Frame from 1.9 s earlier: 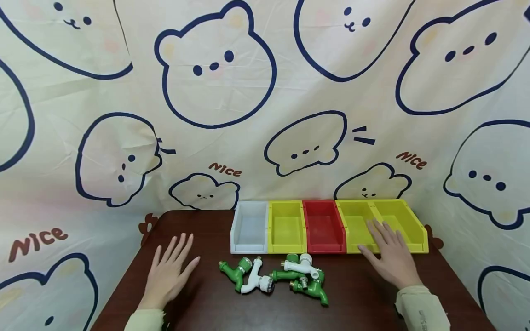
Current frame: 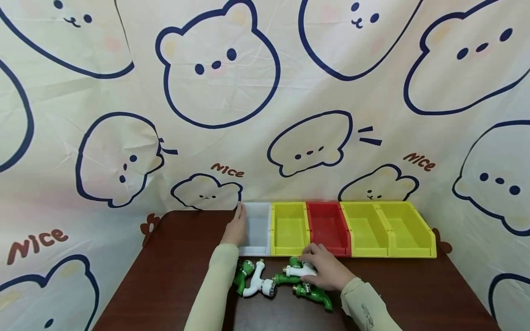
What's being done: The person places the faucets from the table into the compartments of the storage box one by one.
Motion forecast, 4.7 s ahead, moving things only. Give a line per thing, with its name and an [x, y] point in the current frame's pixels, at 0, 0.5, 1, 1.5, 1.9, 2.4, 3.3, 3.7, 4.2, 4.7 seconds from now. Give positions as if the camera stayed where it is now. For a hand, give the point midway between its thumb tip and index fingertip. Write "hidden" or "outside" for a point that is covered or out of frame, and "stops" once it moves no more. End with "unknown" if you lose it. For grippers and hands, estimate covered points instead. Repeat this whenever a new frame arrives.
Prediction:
white plastic faucet: [303, 271] [328, 238] [383, 214] [401, 217] [399, 220] [397, 226] [399, 237] hidden hidden hidden
right hand: [293, 270] [320, 242] [374, 216] [395, 218] [393, 222] [393, 228] [392, 234] stops

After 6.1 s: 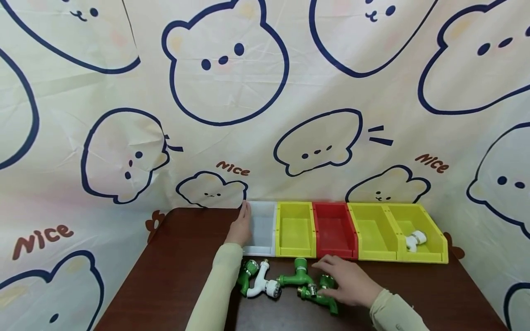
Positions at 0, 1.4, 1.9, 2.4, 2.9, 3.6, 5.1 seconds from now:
green faucet with brass tip: [324, 294] [328, 289] [331, 287] [340, 261] [362, 225] [365, 222] [366, 233]
right hand: [309, 281] [321, 291] [329, 291] [331, 265] [352, 228] [356, 222] [357, 235]

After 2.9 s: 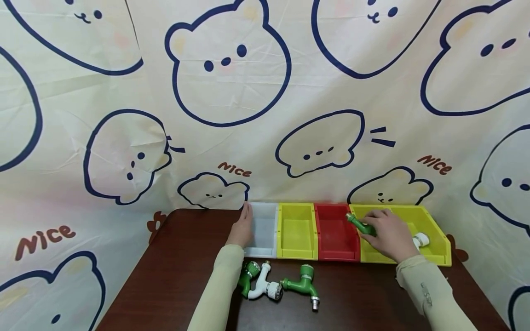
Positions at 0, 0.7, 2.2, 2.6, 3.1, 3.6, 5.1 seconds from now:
right hand: [354, 230] [358, 223] [359, 237] stops

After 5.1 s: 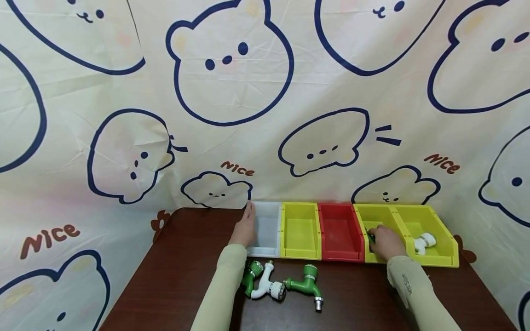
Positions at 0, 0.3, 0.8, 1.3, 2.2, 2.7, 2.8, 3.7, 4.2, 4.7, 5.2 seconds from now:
green faucet with silver end: [308, 285] [308, 285] [308, 285] [308, 285] [308, 285] [307, 285] [307, 285] [307, 287] [310, 280] [316, 256] [326, 232]
right hand: [364, 239] [365, 238] [364, 238] [362, 221] [298, 270] [293, 287] [293, 288] [296, 290] [300, 283] [306, 260] [316, 234]

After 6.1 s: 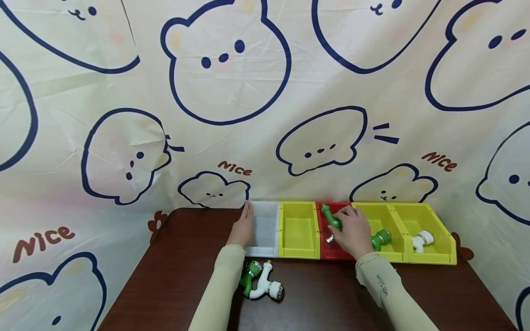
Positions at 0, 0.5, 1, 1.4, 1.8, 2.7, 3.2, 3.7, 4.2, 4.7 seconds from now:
green faucet with silver end: [335, 222] [333, 224] [332, 227] [332, 230] [332, 231] [331, 233] stops
right hand: [326, 222] [326, 226] [325, 228] [325, 230] [325, 232] [325, 236] stops

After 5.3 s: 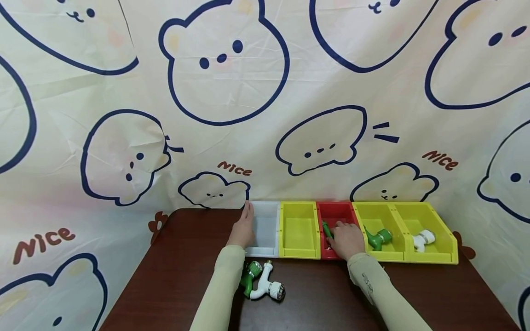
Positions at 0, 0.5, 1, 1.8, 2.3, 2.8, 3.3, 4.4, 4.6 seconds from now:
white faucet with chrome cap: [266, 285] [266, 285] [266, 285] [266, 285] [266, 285] [266, 285] [269, 286] [290, 246] [296, 234]
right hand: [325, 240] [325, 239] [324, 236] [374, 211] [379, 215] stops

